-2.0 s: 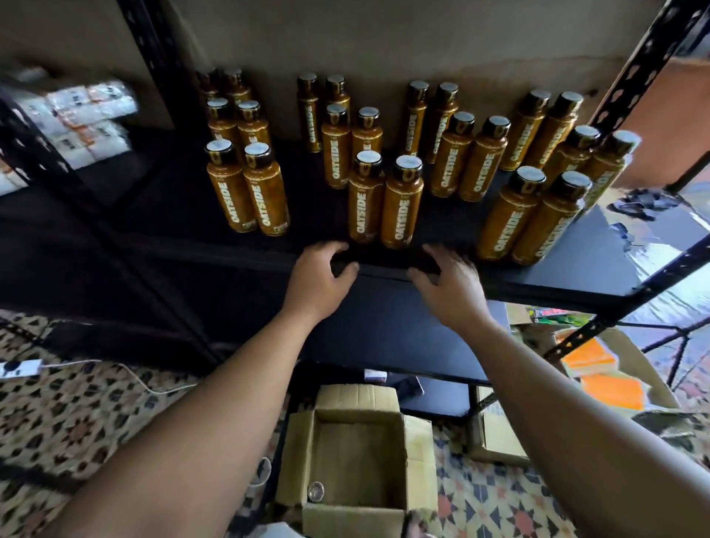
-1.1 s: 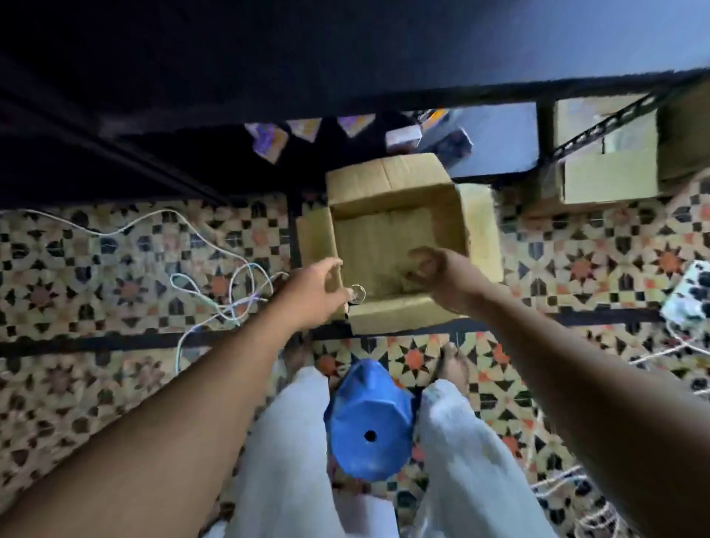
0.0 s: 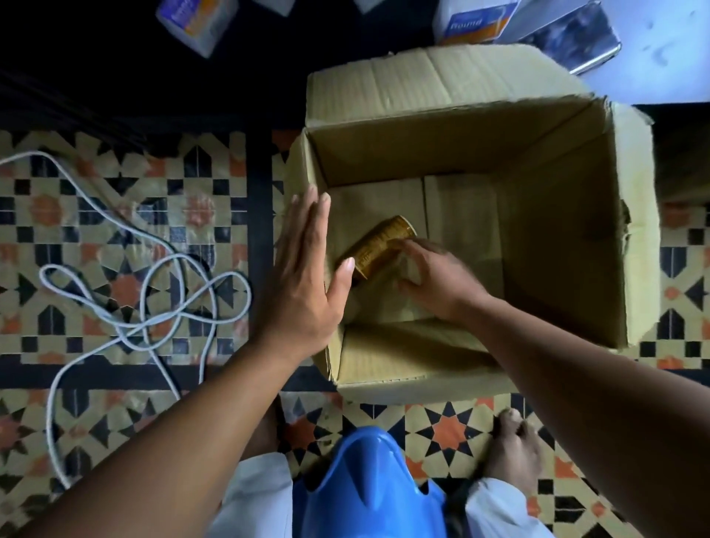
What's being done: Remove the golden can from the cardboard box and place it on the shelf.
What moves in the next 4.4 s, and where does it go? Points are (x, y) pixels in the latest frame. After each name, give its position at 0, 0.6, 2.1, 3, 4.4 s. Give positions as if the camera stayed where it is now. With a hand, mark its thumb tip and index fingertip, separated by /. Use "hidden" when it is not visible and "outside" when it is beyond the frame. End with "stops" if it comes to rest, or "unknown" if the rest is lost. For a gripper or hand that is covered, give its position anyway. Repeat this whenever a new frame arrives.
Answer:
left hand: (347, 256)/(318, 193) (365, 249)/(313, 190) unknown
right hand: (395, 278)/(390, 234) (380, 258)/(383, 222) unknown

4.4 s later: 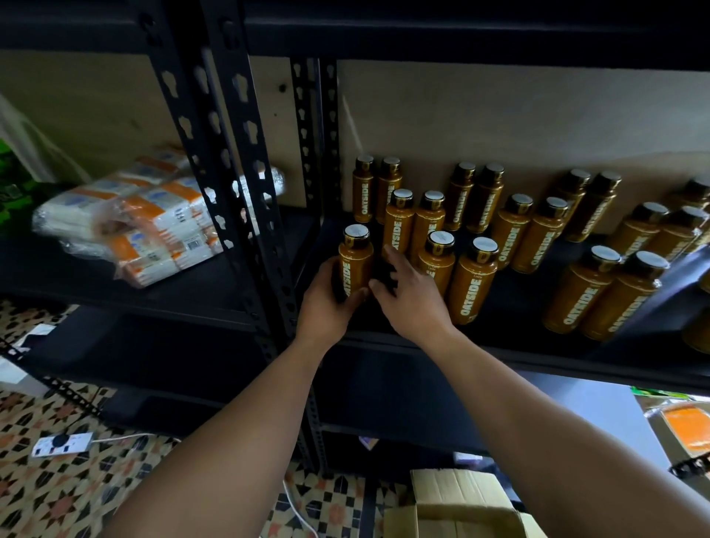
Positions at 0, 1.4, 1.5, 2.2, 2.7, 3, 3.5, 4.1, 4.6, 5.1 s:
left hand: (366, 289)/(345, 258) (357, 306)/(331, 269) (357, 306)/(332, 271) (358, 307)/(336, 275) (357, 307)/(335, 276) (358, 306)/(335, 275) (358, 309)/(334, 275) (359, 309)/(332, 276) (360, 310)/(336, 277) (355, 297)/(332, 262)
right hand: (371, 279)/(388, 242) (381, 331)/(381, 310) (381, 331)/(381, 310) (381, 330)/(381, 310) (381, 330)/(381, 309) (381, 330)/(381, 309) (381, 331)/(381, 310) (381, 330)/(381, 309) (380, 331)/(381, 309) (377, 327)/(380, 305)

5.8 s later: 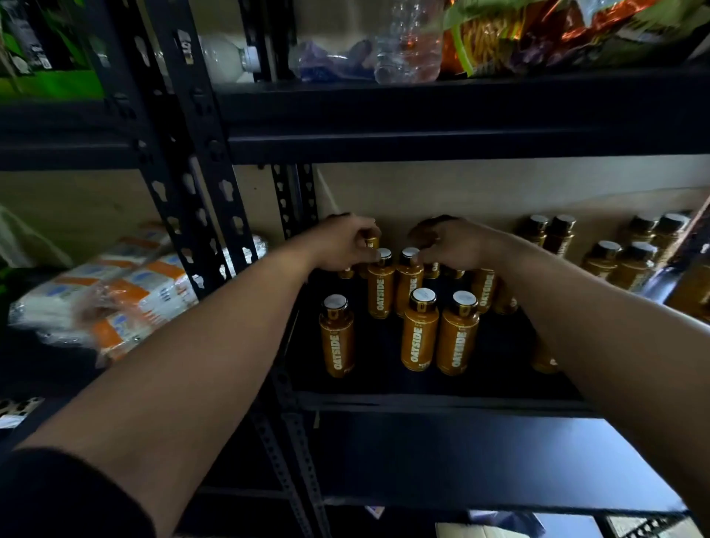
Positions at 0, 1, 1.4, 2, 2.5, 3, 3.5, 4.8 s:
golden Oatside bottle: (380, 285) (357, 285) (345, 286) stops
golden Oatside bottle: (408, 280) (386, 284) (373, 284) (368, 285) (369, 285) (369, 284) (378, 277) (378, 277)
left hand: (381, 256)/(381, 234) (358, 270)/(367, 257) (344, 271)/(352, 260) (343, 268)/(351, 256) (345, 265)/(351, 251) (350, 269)/(351, 248) (383, 236)/(380, 233) (431, 314)/(436, 291)
right hand: (411, 256)/(410, 235) (387, 271)/(379, 251) (372, 269)/(363, 250) (367, 269)/(359, 249) (367, 271)/(362, 252) (366, 271)/(361, 250) (415, 253)/(414, 246) (458, 315)/(454, 295)

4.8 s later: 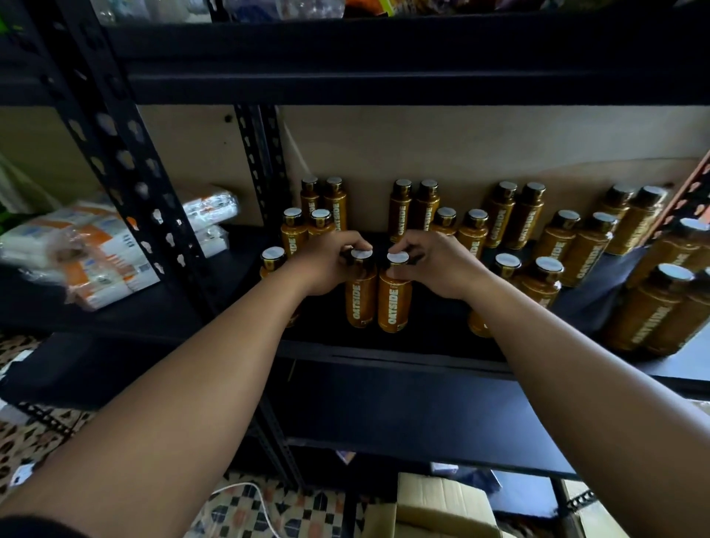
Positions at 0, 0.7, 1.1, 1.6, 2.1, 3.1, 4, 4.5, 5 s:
golden Oatside bottle: (361, 291) (362, 290) (363, 290) (377, 293) (391, 296) stops
golden Oatside bottle: (394, 294) (395, 293) (395, 293) (411, 297) (426, 300) stops
left hand: (364, 269)/(372, 248) (368, 269)/(372, 252) (366, 269)/(374, 253) (384, 272)/(392, 252) (398, 277)/(406, 255) (399, 278)/(406, 254) (403, 279)/(405, 255) (420, 230)/(414, 231) (449, 229)/(452, 196)
right hand: (389, 272)/(389, 253) (390, 272)/(389, 252) (393, 273)/(390, 253) (409, 274)/(408, 254) (425, 277)/(423, 257) (426, 278)/(422, 256) (424, 277)/(422, 248) (452, 232)/(456, 226) (475, 226)/(471, 207)

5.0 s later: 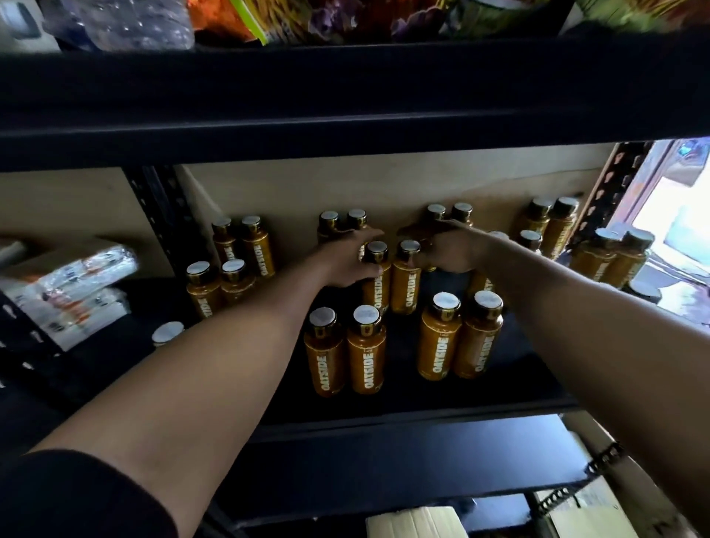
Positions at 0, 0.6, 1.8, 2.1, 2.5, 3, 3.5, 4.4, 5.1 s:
golden Oatside bottle: (376, 277) (362, 278) (333, 286) (333, 285) (332, 286) (332, 284) (337, 279) stops
golden Oatside bottle: (406, 277) (392, 279) (363, 283) (364, 283) (362, 282) (364, 280) stops
golden Oatside bottle: (477, 335) (477, 335) (477, 335) (477, 335) (477, 335) (477, 335) (477, 335) (510, 348) (500, 349)
left hand: (381, 267)/(380, 228) (364, 264)/(367, 239) (335, 271)/(341, 247) (334, 268)/(340, 244) (333, 268)/(337, 244) (333, 270)/(332, 242) (382, 258)/(380, 229) (454, 316)/(458, 287) (455, 320)/(464, 298)
right hand: (409, 259)/(402, 238) (394, 265)/(386, 247) (366, 269)/(357, 247) (367, 268)/(359, 246) (364, 268)/(358, 247) (371, 269)/(368, 247) (426, 250)/(423, 237) (488, 324)/(469, 291) (487, 325)/(471, 289)

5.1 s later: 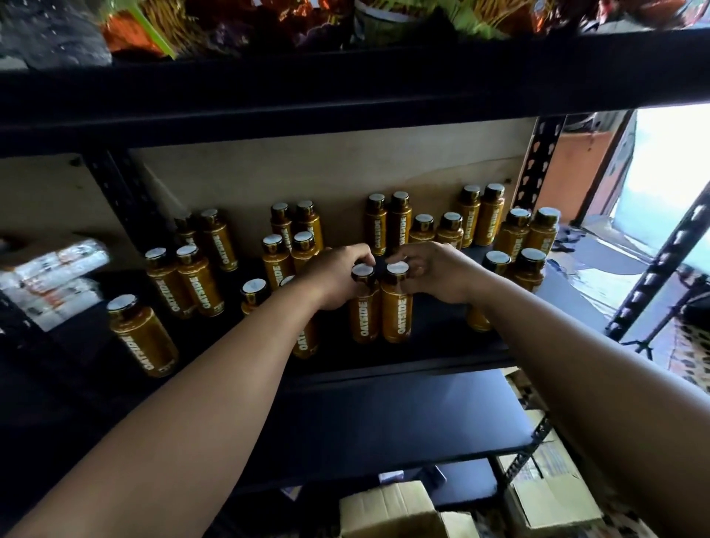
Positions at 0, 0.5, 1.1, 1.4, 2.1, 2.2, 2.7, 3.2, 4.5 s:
golden Oatside bottle: (365, 305) (375, 308) (398, 310) (400, 310) (400, 308) stops
golden Oatside bottle: (396, 304) (409, 305) (433, 308) (434, 309) (434, 306) stops
left hand: (370, 286)/(377, 266) (388, 288)/(390, 268) (407, 291)/(413, 267) (410, 291)/(416, 266) (410, 290)/(415, 264) (410, 289)/(416, 264) (411, 287)/(415, 262) (412, 288)/(416, 263) (428, 240)/(423, 223)
right hand: (398, 289)/(387, 260) (412, 289)/(398, 262) (437, 290)/(422, 263) (439, 290)/(423, 262) (437, 288)/(424, 260) (438, 287)/(425, 258) (439, 286)/(426, 257) (438, 286)/(425, 258) (459, 229)/(455, 219)

